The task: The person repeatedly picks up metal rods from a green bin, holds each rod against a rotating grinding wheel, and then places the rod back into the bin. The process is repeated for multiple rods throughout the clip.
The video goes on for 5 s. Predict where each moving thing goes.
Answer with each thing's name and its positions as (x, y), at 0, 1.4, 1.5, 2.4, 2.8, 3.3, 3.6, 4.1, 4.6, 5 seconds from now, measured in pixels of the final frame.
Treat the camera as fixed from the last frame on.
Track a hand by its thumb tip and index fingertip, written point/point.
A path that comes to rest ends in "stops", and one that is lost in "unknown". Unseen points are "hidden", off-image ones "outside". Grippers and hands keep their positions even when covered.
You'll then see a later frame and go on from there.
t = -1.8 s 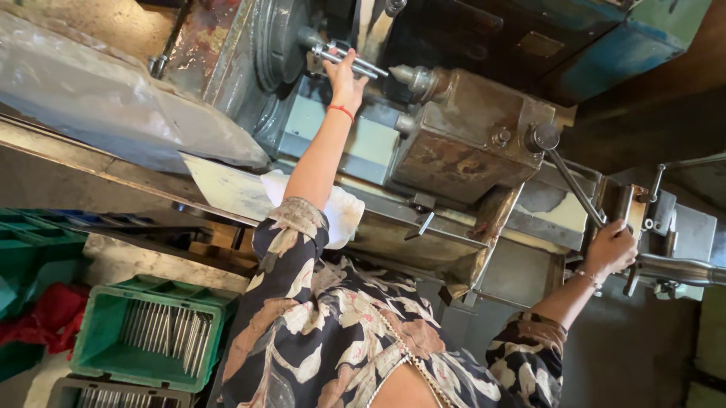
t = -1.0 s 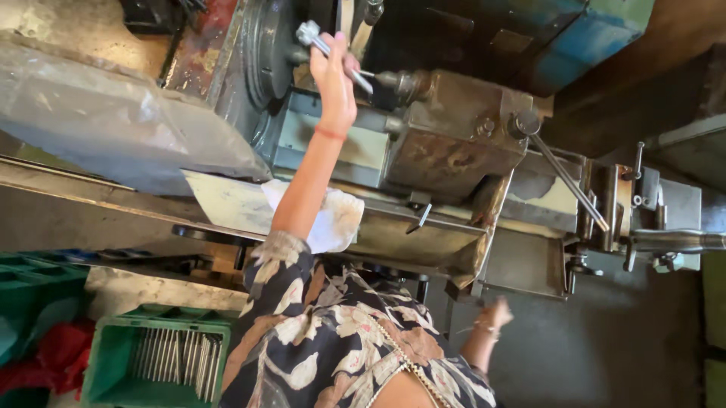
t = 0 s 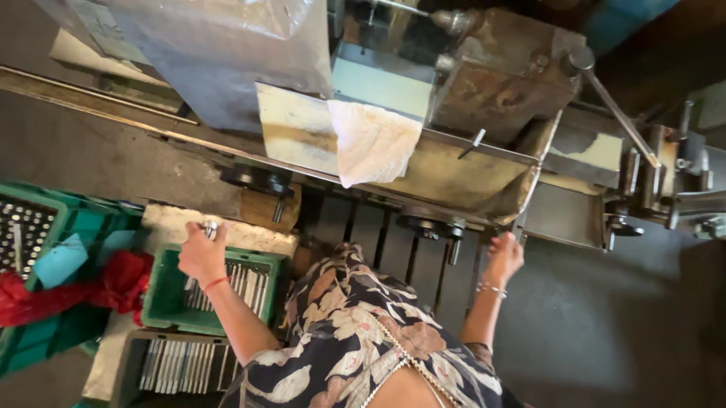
steel rod: (210, 233) (304, 294) (299, 294) hidden hidden hidden hidden hidden hidden hidden
steel rod: hidden hidden hidden hidden hidden (227, 364) (268, 303) (382, 276) (431, 288) (438, 295)
ring-shaped metal drive clamp: (210, 227) (297, 286) (294, 281) (347, 299) (331, 308) (329, 299) (337, 294) (400, 275) (439, 280) (438, 284)
left hand: (226, 224)/(201, 231) (312, 271)/(310, 281) (309, 286)/(308, 279) (246, 346)/(250, 357) (258, 379)/(254, 391) (237, 346)/(227, 352) (254, 330)/(261, 318) (391, 284)/(389, 264) (449, 296)/(443, 276) (447, 308)/(445, 292)
right hand: (511, 229)/(506, 234) (320, 283)/(319, 273) (318, 281)/(318, 273) (372, 311)/(367, 305) (354, 318)/(353, 310) (349, 309)/(350, 302) (358, 300)/(359, 293) (428, 292)/(423, 284) (469, 294)/(459, 288) (458, 281)/(454, 295)

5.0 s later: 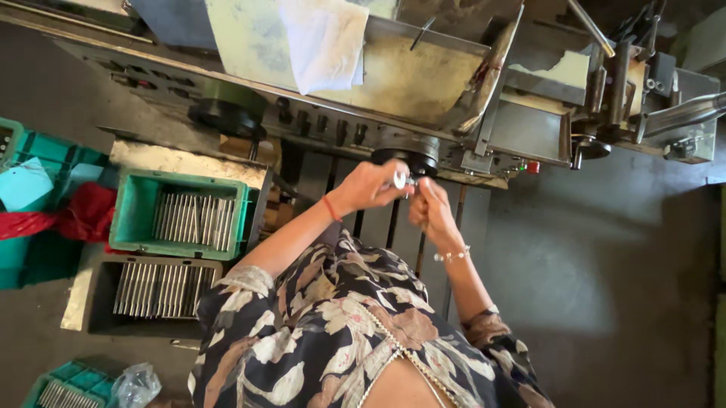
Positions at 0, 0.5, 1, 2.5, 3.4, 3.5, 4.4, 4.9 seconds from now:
steel rod: (397, 181) (378, 139) (369, 115) (371, 14) outside outside outside outside
ring-shaped metal drive clamp: (402, 179) (385, 143) (379, 127) (380, 46) hidden hidden outside outside
long metal tailstock lever: (590, 25) (590, 25) (590, 25) (590, 25) (569, 29) (569, 31) (570, 36) (573, 28)
left hand: (407, 194)/(404, 177) (403, 148)/(396, 148) (397, 133)/(388, 124) (391, 52)/(387, 52) outside outside outside outside
right hand: (424, 182)/(420, 197) (400, 166)/(414, 158) (395, 153)/(413, 136) (385, 95)/(388, 102) (615, 35)/(604, 64) (617, 35)/(605, 65) (619, 47)/(604, 75) (630, 35)/(612, 64)

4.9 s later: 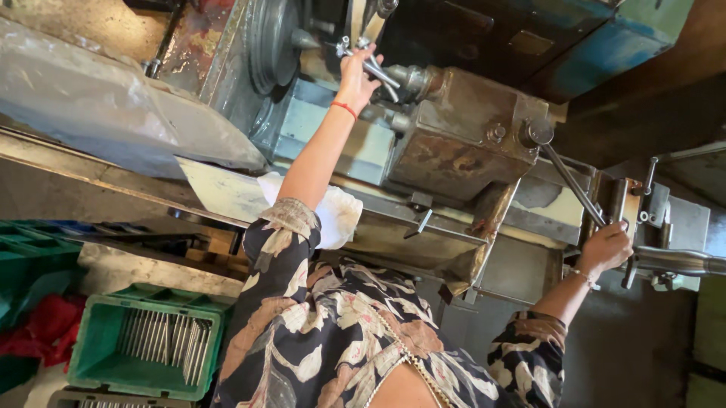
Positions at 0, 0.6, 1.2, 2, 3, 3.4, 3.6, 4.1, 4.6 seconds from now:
steel rod: (382, 79) (346, 70) (341, 67) (345, 66) (345, 66) (342, 72) (340, 52) (229, 214) (208, 264)
steel rod: (372, 69) (353, 64) (355, 62) stops
ring-shaped metal drive clamp: (344, 48) (329, 49) (328, 49) (325, 47) stops
ring-shaped metal drive clamp: (363, 44) (316, 57) (313, 59) (311, 57) (312, 54) (312, 54) (308, 15) (246, 189) (226, 238)
left hand: (373, 39)/(365, 39) (344, 49)/(329, 41) (341, 47)/(326, 41) (339, 41)/(329, 35) (336, 29)/(326, 27) (338, 24)/(324, 25) (335, 16)/(326, 16) (270, 195)/(267, 198) (249, 242)/(237, 239)
right hand: (630, 214)/(610, 230) (633, 214)/(614, 227) (619, 220)/(603, 235) (607, 228)/(597, 238) (593, 223)/(592, 236) (590, 247)/(600, 247) (516, 292)/(503, 297) (478, 299)/(473, 297) (365, 256)/(363, 256)

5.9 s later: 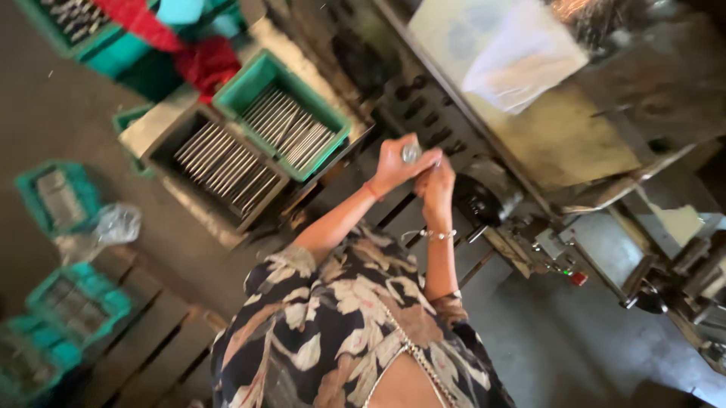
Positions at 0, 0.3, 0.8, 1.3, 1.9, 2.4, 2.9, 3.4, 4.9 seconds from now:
steel rod: (408, 155) (360, 131) (296, 116) (310, 121) (285, 135) hidden hidden hidden hidden
steel rod: hidden hidden hidden hidden hidden hidden (255, 183) (355, 126) (426, 204)
ring-shaped metal drive clamp: (411, 153) (362, 129) (299, 114) (325, 69) (383, 154) (375, 156) (376, 157) (377, 129) (462, 183)
left hand: (435, 149)/(409, 156) (383, 120)/(365, 139) (321, 99)/(304, 117) (318, 120)/(313, 122) (293, 149)/(296, 144) (247, 187)/(246, 191) (253, 180)/(244, 185) (353, 136)/(347, 145) (476, 192)/(467, 191)
right hand: (436, 158)/(425, 160) (402, 134)/(391, 140) (340, 111)/(333, 113) (352, 89)/(352, 85) (401, 172)/(401, 169) (397, 173)/(393, 171) (397, 173)/(394, 169) (400, 151)/(400, 145) (470, 204)/(479, 204)

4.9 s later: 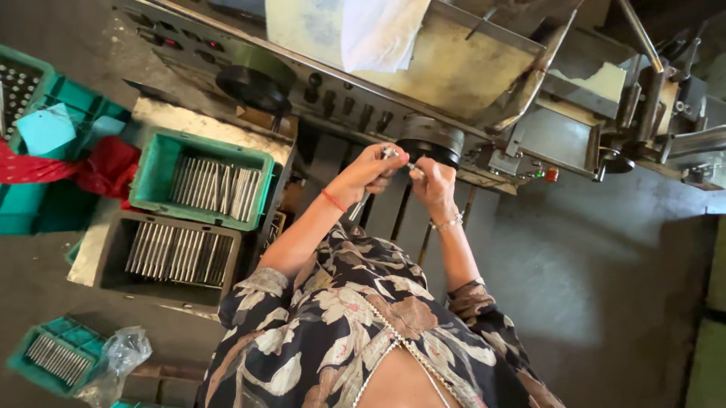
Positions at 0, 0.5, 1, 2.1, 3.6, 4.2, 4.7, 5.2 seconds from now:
steel rod: (369, 190) (405, 144) (404, 75) (428, 18) outside outside outside outside
ring-shaped metal drive clamp: (390, 154) (410, 141) (408, 76) outside outside outside outside outside
long metal tailstock lever: (640, 32) (640, 32) (640, 32) (640, 32) (624, 16) (626, 15) (617, 23) (629, 4)
left hand: (404, 156)/(398, 159) (430, 147)/(420, 143) (428, 82)/(418, 79) outside outside outside outside outside
right hand: (408, 169)/(416, 164) (430, 161)/(436, 152) (431, 103)/(432, 100) (478, 19)/(491, 33) (675, 29)/(660, 57) (678, 30)/(654, 60) (657, 46)/(644, 71) (672, 32)/(659, 43)

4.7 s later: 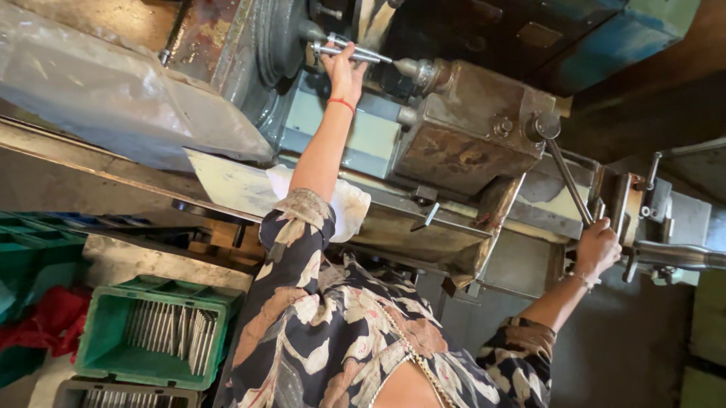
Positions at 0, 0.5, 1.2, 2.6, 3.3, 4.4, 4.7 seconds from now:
steel rod: (348, 54) (348, 55) (309, 198) (328, 343) (203, 351) (168, 360) hidden
steel rod: (364, 51) (366, 52) (349, 66) hidden hidden hidden hidden
ring-shaped metal drive clamp: (316, 48) (317, 47) (314, 172) (350, 340) (199, 357) (250, 369) (254, 369)
ring-shaped metal drive clamp: (334, 39) (332, 39) (316, 58) hidden hidden hidden hidden
long metal tailstock lever: (569, 181) (577, 181) (582, 192) (582, 192) hidden hidden hidden
left hand: (354, 29)/(331, 20) (351, 29)/(329, 24) (325, 187)/(322, 192) (368, 343)/(343, 347) (217, 335)/(215, 355) (180, 364)/(180, 362) (144, 407)/(152, 402)
right hand: (610, 209)/(600, 224) (622, 211)/(610, 214) (477, 290)/(467, 290) (386, 325)/(374, 328) (232, 360)/(228, 361) (270, 386)/(274, 374) (273, 382)/(276, 372)

